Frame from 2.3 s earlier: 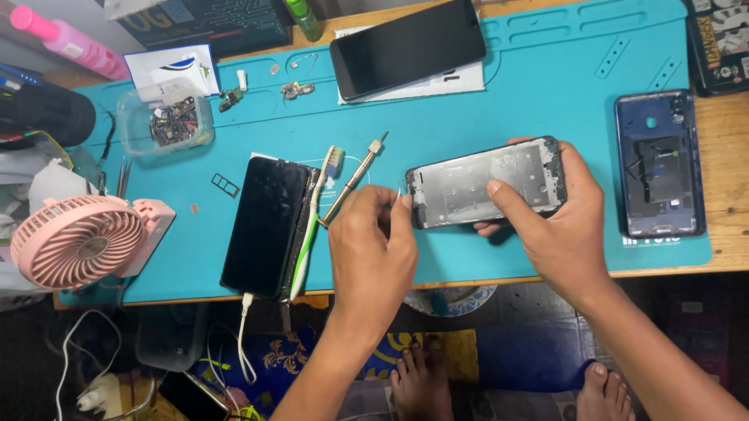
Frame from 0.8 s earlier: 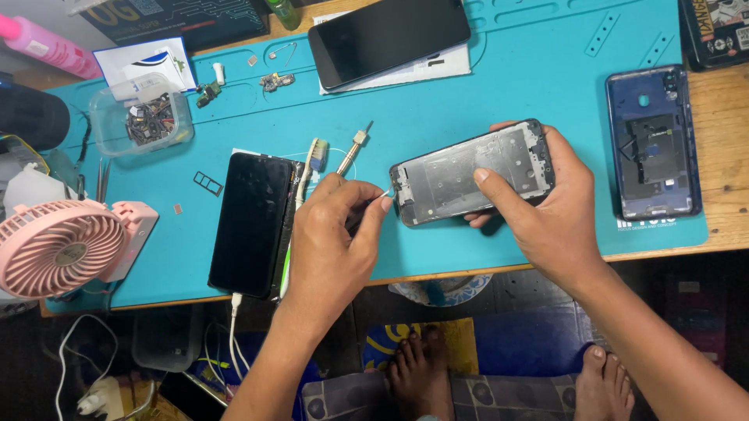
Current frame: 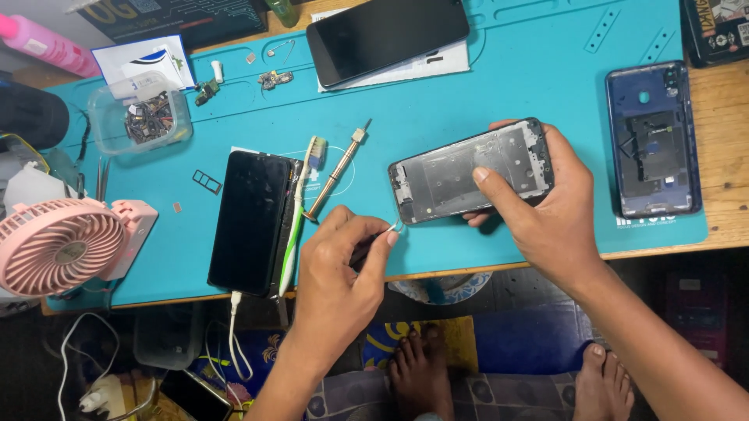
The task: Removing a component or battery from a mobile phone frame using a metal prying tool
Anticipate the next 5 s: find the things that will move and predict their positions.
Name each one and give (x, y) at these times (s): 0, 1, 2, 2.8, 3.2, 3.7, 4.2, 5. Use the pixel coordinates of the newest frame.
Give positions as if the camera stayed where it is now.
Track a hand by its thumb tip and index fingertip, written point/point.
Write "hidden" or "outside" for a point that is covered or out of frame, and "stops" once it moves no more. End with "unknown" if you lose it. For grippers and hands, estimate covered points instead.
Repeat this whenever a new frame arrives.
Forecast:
curved metal tweezers: (371, 242) (371, 238) (373, 249) (376, 246) (374, 251) (373, 250) (375, 250) (364, 215)
left hand: (390, 235)/(393, 236) (392, 226)/(392, 229) (392, 239)/(395, 242) (393, 237)/(390, 233) (389, 239)/(391, 242) (393, 239)/(393, 241) (390, 237)/(391, 238) (381, 197)/(380, 205)

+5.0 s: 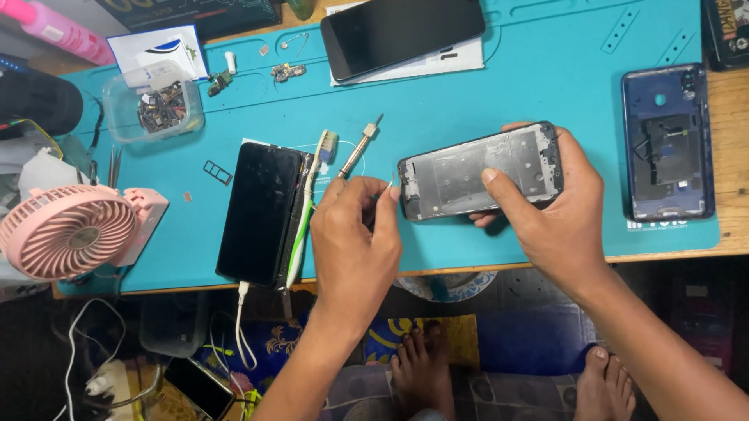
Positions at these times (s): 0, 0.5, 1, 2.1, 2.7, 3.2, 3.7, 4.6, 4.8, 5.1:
black and silver phone frame: (480, 172) (481, 174) (481, 175) (479, 175) (488, 169) (530, 168) (545, 178) (542, 181) stops
curved metal tweezers: (374, 208) (387, 245) (380, 205) (383, 255) (346, 254) stops
green and white toothbrush: (307, 208) (307, 208) (307, 208) (307, 208) (307, 208) (308, 192) (344, 225) (404, 249) (404, 248) (399, 242)
left hand: (391, 191)/(390, 199) (402, 228)/(403, 239) (394, 184)/(395, 197) (401, 242)/(400, 247) (333, 197)/(327, 184) (311, 187)/(299, 185) (327, 228)/(345, 225) (411, 265)/(421, 226) (405, 268)/(416, 232) (397, 253)/(412, 226)
right hand: (488, 170)/(502, 143) (489, 172)/(504, 144) (488, 175)/(503, 145) (488, 173)/(500, 144) (497, 170)/(517, 135) (543, 166)/(563, 134) (553, 170)/(572, 140) (553, 172)/(570, 139) (544, 189)/(569, 143) (536, 194)/(565, 143)

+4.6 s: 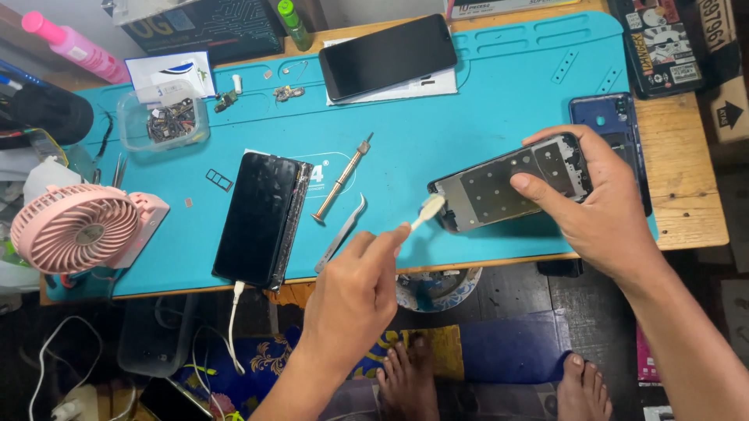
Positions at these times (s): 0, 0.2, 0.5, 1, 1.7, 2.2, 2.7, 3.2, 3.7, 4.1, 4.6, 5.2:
green and white toothbrush: (392, 244) (392, 242) (388, 235) (405, 263) (409, 268) (407, 255) (410, 252) (368, 219) (389, 231) (396, 239) (346, 200) (325, 172)
left hand: (398, 259)/(407, 224) (393, 261)/(403, 228) (386, 247)/(399, 222) (404, 274)/(420, 255) (407, 293)/(419, 255) (401, 282)/(415, 240) (389, 272)/(417, 235) (353, 228)/(378, 202) (381, 243)/(399, 215) (393, 255)/(406, 230) (339, 211)/(351, 187) (369, 220)/(346, 216)
right hand: (517, 175)/(529, 149) (511, 190)/(529, 152) (504, 193)/(524, 150) (506, 195)/(527, 151) (507, 196)/(528, 155) (506, 195)/(530, 154) (506, 192)/(530, 152) (503, 194)/(526, 151) (507, 194)/(530, 150) (505, 195)/(529, 152) (509, 196)/(530, 154) (505, 179)/(518, 157)

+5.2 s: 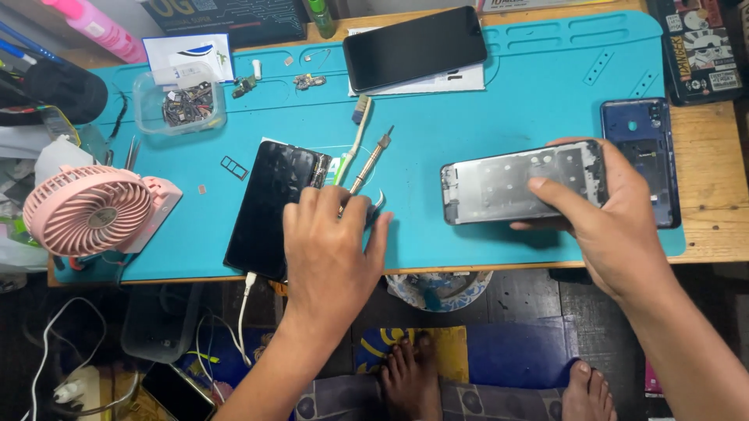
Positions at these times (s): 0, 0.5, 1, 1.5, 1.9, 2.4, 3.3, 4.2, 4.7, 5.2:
black and silver phone frame: (523, 182) (500, 191) (499, 190) (497, 188) (497, 188) (495, 187) stops
curved metal tweezers: (372, 212) (395, 228) (446, 215) (408, 215) (412, 222) (411, 214) (410, 216) (415, 193) (411, 195) (407, 183)
left hand: (388, 214)/(366, 209) (402, 227)/(407, 233) (451, 229)/(450, 193) (412, 213)/(411, 217) (413, 225)/(412, 227) (413, 217)/(411, 221) (414, 221)/(412, 225) (415, 191)/(410, 195) (411, 195)/(409, 200) (410, 186)/(409, 191)
right hand: (533, 179)/(548, 157) (508, 186)/(529, 142) (510, 181)/(525, 148) (511, 175)/(528, 144) (510, 176)/(527, 145) (508, 177)/(529, 139) (501, 174)/(518, 142) (502, 178)/(524, 158) stops

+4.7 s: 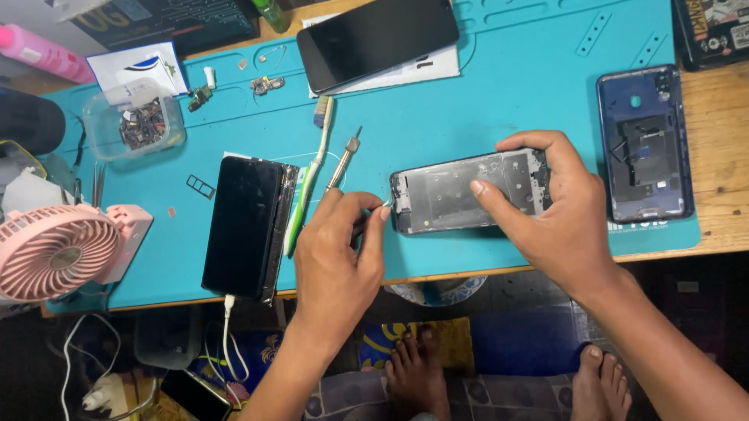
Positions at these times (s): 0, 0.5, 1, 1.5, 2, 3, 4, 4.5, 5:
black and silver phone frame: (470, 191) (471, 190) (470, 191) (474, 198) (483, 217) (463, 248) stops
curved metal tweezers: (369, 221) (364, 209) (367, 246) (374, 260) (365, 263) (369, 249) stops
left hand: (381, 209)/(382, 213) (380, 199)/(380, 203) (382, 238)/(384, 241) (388, 252)/(392, 256) (378, 252)/(381, 254) (383, 242)/(386, 241) stops
right hand: (481, 183)/(503, 154) (480, 182)/(502, 153) (481, 182)/(502, 153) (486, 190)/(515, 159) (491, 213)/(505, 178) (466, 262)/(478, 235) (468, 266)/(449, 184) stops

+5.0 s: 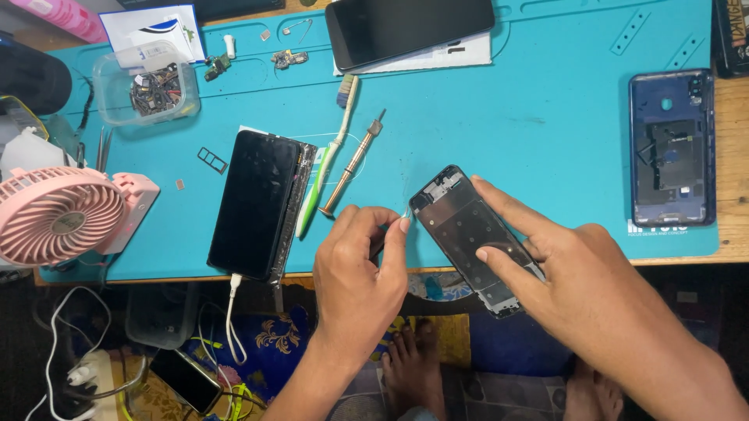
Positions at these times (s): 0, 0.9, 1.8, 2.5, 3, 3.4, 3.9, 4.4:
curved metal tweezers: (386, 235) (395, 239) (396, 238) (391, 230) (389, 228) (388, 221) (388, 217) (387, 232)
left hand: (402, 227)/(403, 224) (409, 225)/(408, 233) (407, 225)/(405, 231) (403, 218)/(402, 221) (405, 223)/(404, 220) (405, 212)/(403, 218) (409, 208)/(405, 213) (406, 223)/(406, 228)
right hand: (487, 259)/(475, 170) (480, 269)/(474, 184) (484, 262)/(471, 179) (483, 256)/(475, 173) (486, 246)/(474, 167) (488, 244)/(470, 166) (488, 242)/(468, 167) (490, 252)/(476, 167)

